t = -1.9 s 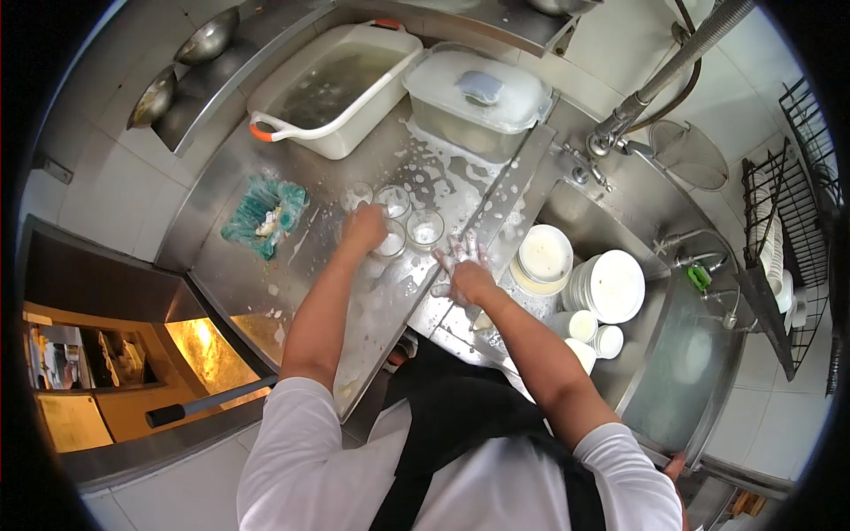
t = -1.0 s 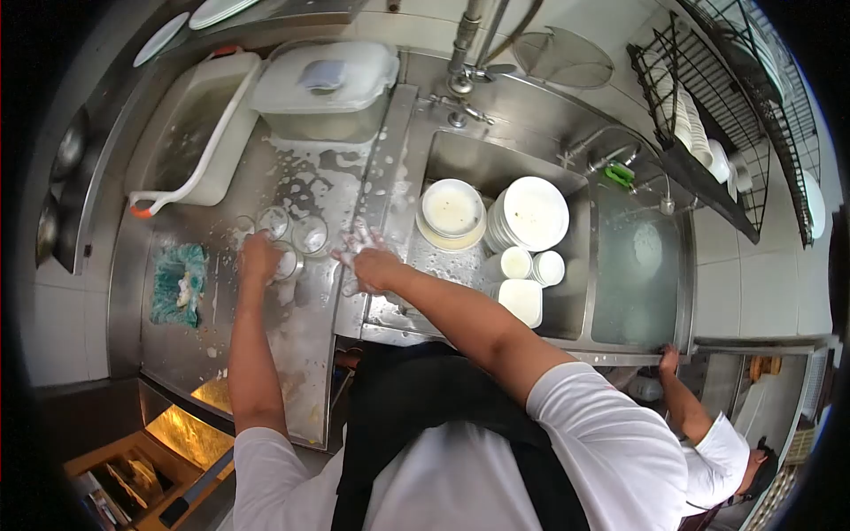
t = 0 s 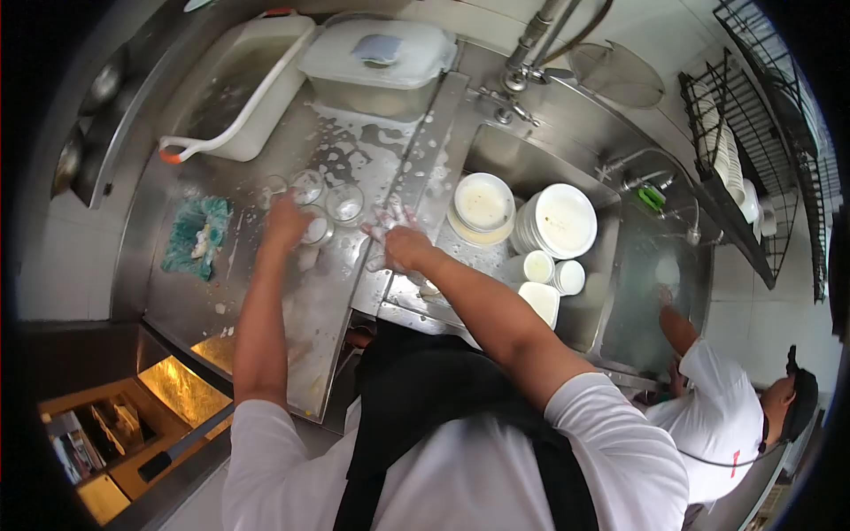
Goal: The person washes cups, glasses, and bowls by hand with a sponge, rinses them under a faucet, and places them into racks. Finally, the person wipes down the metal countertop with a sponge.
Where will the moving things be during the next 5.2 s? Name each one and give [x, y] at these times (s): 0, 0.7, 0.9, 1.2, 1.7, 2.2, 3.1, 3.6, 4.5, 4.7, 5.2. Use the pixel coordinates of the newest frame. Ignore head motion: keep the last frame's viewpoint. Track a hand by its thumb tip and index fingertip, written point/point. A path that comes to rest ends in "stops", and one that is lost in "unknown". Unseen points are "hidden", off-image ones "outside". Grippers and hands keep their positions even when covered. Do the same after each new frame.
left hand: [304, 214]/[295, 191] [275, 303]/[254, 300] [276, 301]/[252, 298] [283, 303]/[259, 298] [307, 309]/[276, 303] [306, 308]/[275, 302] [305, 307]/[273, 301] [307, 311]/[275, 303] [308, 315]/[276, 307] unknown
right hand: [372, 269]/[367, 224] [400, 279]/[398, 243] [458, 300]/[463, 274] [514, 328]/[517, 319] [525, 333]/[528, 330] [527, 335]/[530, 330] stops

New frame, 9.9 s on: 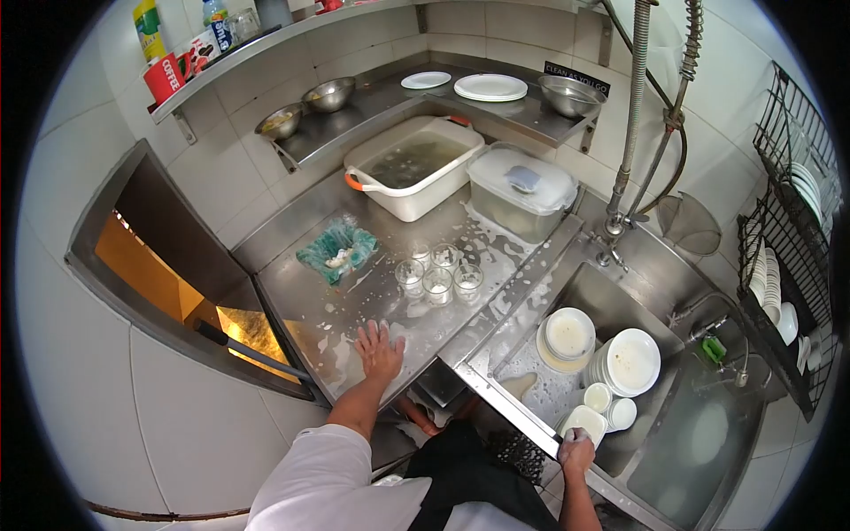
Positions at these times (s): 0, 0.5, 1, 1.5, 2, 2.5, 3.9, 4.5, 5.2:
bunch of clear glass mugs: [429, 271] [429, 271] [429, 271] [429, 271] [429, 271] [429, 271] [421, 286] [425, 288] [570, 337]
clear glass mug: [467, 281] [467, 281] [467, 281] [467, 281] [467, 281] [467, 281] [465, 281] [496, 330] [659, 452]
left hand: [401, 341]/[382, 324] [397, 340]/[381, 324] [399, 339]/[381, 322] [401, 339]/[383, 323] [390, 337]/[376, 323] [429, 279]/[424, 252] [415, 297]/[416, 284] [422, 294]/[418, 282] [554, 340]/[557, 329]
right hand: [573, 433]/[573, 434] [574, 431]/[574, 433] [572, 431]/[575, 431] [571, 432]/[573, 433] [568, 436]/[574, 432] [574, 429]/[574, 431] [471, 302]/[471, 301] [488, 335]/[490, 335] [675, 451]/[670, 438]

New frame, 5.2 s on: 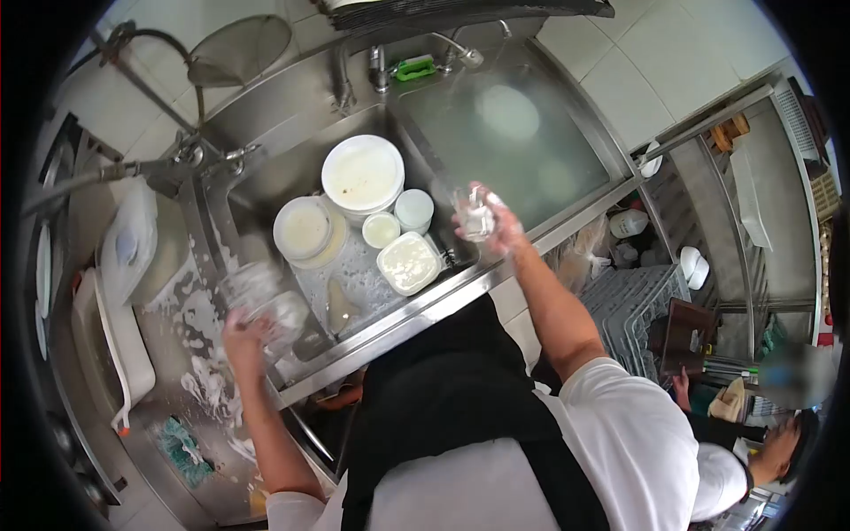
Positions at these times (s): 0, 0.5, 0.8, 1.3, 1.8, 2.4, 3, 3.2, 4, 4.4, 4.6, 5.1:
bunch of clear glass mugs: [266, 300] [499, 172] [480, 171] [500, 150] [497, 149] [474, 169] [511, 163] [521, 149] [594, 182] [645, 250] [662, 282] [675, 332]
clear glass mug: [475, 215] [523, 173] [540, 175] [559, 134] [568, 161] [536, 181] [572, 151] [583, 161] [659, 309] [665, 358] hidden hidden
left hand: [265, 318]/[256, 308] [505, 174]/[499, 164] [492, 183]/[484, 177] [497, 142]/[502, 143] [509, 140]/[504, 138] [493, 183]/[488, 177] [512, 154]/[513, 150] [513, 155]/[515, 153] [588, 186]/[598, 183] [644, 250]/[650, 244] [667, 280]/[666, 276] [686, 329]/[680, 329]
right hand: [489, 194]/[470, 187] [530, 188]/[528, 177] [538, 177]/[532, 175] [573, 107]/[543, 120] [564, 151]/[548, 146] [529, 173]/[517, 174] [584, 123]/[549, 134] [597, 136]/[560, 141] [666, 296]/[663, 296] [662, 356]/[672, 361] [668, 344]/[668, 346] [691, 336]/[687, 325]

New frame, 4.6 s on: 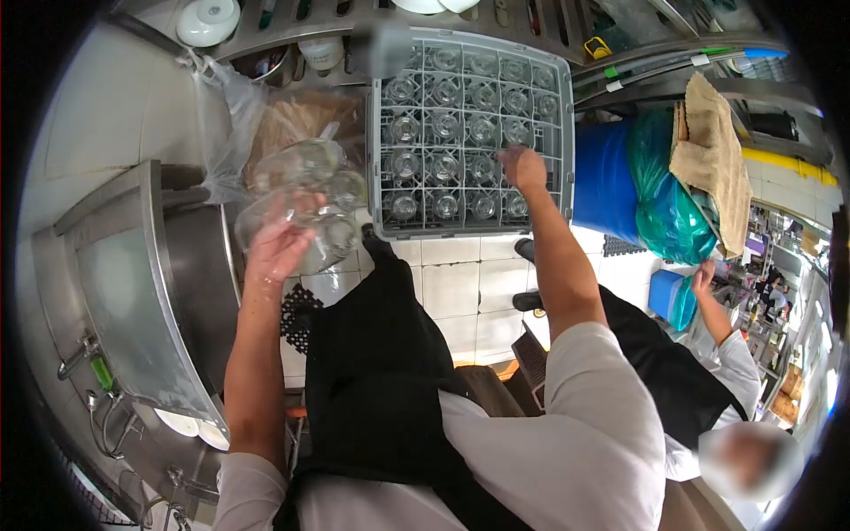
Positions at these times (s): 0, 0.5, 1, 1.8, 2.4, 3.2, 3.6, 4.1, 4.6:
bunch of clear glass mugs: [303, 206] [445, 195] [444, 182] [442, 196] [437, 200] hidden hidden hidden hidden
clear glass mug: hidden [488, 152] [528, 131] hidden hidden hidden hidden hidden hidden
clear glass mug: hidden hidden hidden hidden [510, 206] [545, 198] hidden hidden hidden
clear glass mug: hidden hidden hidden hidden hidden [400, 196] [418, 111] hidden hidden
left hand: [288, 221]/[292, 193] [453, 182]/[455, 170] [447, 169]/[452, 162] [447, 181]/[454, 171] [436, 189]/[448, 183] [389, 185]/[396, 185] [246, 286]/[251, 276] [239, 442]/[237, 437] [265, 495]/[267, 493]
right hand: [494, 158]/[506, 148] [490, 164]/[475, 129] [520, 130]/[523, 125] [526, 163]/[541, 154] [519, 213]/[511, 189] [398, 207]/[393, 155] [405, 123]/[426, 80] [288, 211]/[272, 172] [202, 388]/[200, 378]

